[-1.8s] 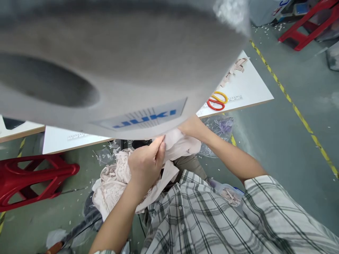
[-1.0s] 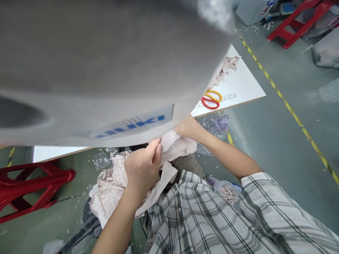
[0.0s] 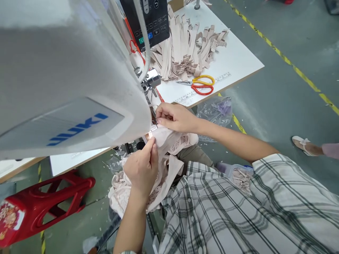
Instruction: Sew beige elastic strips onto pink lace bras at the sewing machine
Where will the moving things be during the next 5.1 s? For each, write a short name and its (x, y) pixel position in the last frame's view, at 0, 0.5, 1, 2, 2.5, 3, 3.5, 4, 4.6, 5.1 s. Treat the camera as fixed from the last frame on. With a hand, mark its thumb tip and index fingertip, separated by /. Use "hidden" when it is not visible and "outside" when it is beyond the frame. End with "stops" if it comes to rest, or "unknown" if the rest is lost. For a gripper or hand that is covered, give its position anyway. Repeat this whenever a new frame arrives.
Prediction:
pink lace bra: (174, 145) (170, 145) (168, 149) (173, 163) (180, 176) (174, 154) (168, 158) (197, 176) (194, 175) (199, 183)
left hand: (153, 146)/(153, 139) (152, 147)/(152, 140) (148, 150)/(151, 142) (165, 170)/(172, 170) (181, 202)/(176, 211) unknown
right hand: (158, 121)/(159, 120) (158, 124)/(159, 121) (157, 127)/(159, 125) (181, 182)/(180, 190) (185, 169)/(176, 151) (215, 143)/(210, 146) (181, 125)/(185, 129) (184, 130)/(186, 133) (177, 49)/(181, 49) (178, 57)/(182, 52)

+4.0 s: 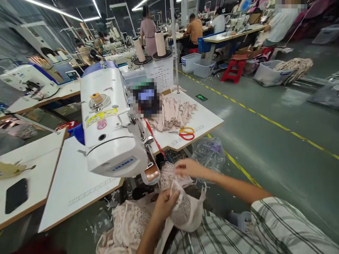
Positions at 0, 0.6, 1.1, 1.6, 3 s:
pink lace bra: (182, 205) (178, 202) (179, 205) (167, 197) (165, 200)
beige elastic strip: hidden hidden hidden (165, 129) (169, 175)
left hand: (182, 189)/(176, 201) (168, 188)/(164, 201) (170, 188)/(165, 202) (160, 187)/(157, 199) (158, 190)/(156, 203)
right hand: (171, 166)/(174, 169) (165, 119)/(168, 118) (166, 122)/(169, 119) (159, 122)/(161, 122) (171, 182)/(171, 184)

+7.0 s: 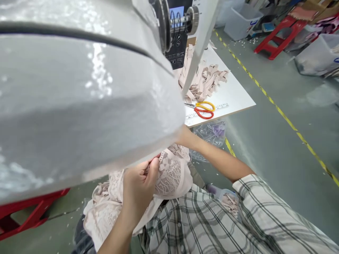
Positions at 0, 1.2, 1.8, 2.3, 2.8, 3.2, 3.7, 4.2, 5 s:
pink lace bra: (172, 173) (169, 170) (175, 164) (176, 162) (177, 161) (173, 163) (169, 165) (170, 167) (191, 178)
beige elastic strip: hidden hidden hidden hidden hidden hidden (179, 149) (182, 151) (179, 165)
left hand: (155, 160)/(158, 155) (145, 163)/(147, 157) (166, 166)/(158, 152) (168, 164)/(163, 149) (168, 163)/(162, 149) (163, 165)/(152, 152) (149, 160)/(148, 157) (147, 163)/(148, 159) (166, 179)/(170, 184)

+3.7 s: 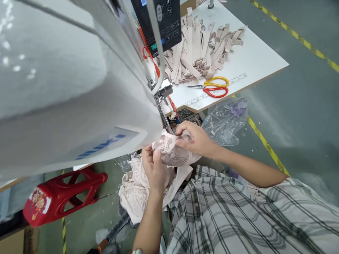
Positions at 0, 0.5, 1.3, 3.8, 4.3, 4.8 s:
pink lace bra: (176, 152) (177, 153) (200, 163) (194, 162) (192, 160) (185, 166)
beige elastic strip: (184, 135) (187, 136) (186, 150) (192, 135) (180, 149) (186, 159)
left hand: (155, 148)/(155, 146) (154, 152)/(156, 148) (174, 165)/(180, 170) unknown
right hand: (175, 142)/(178, 136) (176, 144)/(179, 137) (190, 156)/(184, 152) (193, 142)/(194, 150) (190, 174)/(187, 166) (200, 163)/(196, 163)

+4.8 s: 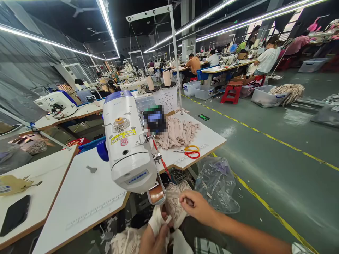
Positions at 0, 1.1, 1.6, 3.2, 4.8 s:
pink lace bra: (172, 212) (163, 214) (161, 217) (181, 205) (156, 206)
beige elastic strip: (172, 205) (167, 215) (169, 218) (191, 208) hidden
left hand: (162, 222)/(166, 217) (166, 220)/(165, 213) (167, 221)/(168, 223) (186, 208)/(183, 209) (158, 213)/(163, 211)
right hand: (182, 208)/(179, 208) (169, 217)/(170, 221) (170, 221)/(171, 224) (181, 211)/(183, 217) (161, 196)/(167, 195)

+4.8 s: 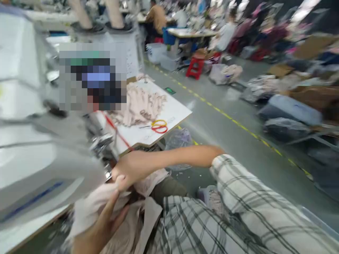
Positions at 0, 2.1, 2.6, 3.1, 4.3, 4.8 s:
pink lace bra: (114, 201) (113, 197) (119, 193) (120, 192) (139, 187) (141, 189)
beige elastic strip: hidden hidden hidden hidden (142, 171) (137, 185)
left hand: (119, 205)/(126, 199) (120, 196)/(111, 183) (124, 192)/(109, 182) (126, 189)/(111, 179) (161, 211)/(140, 195) (139, 202)/(141, 212)

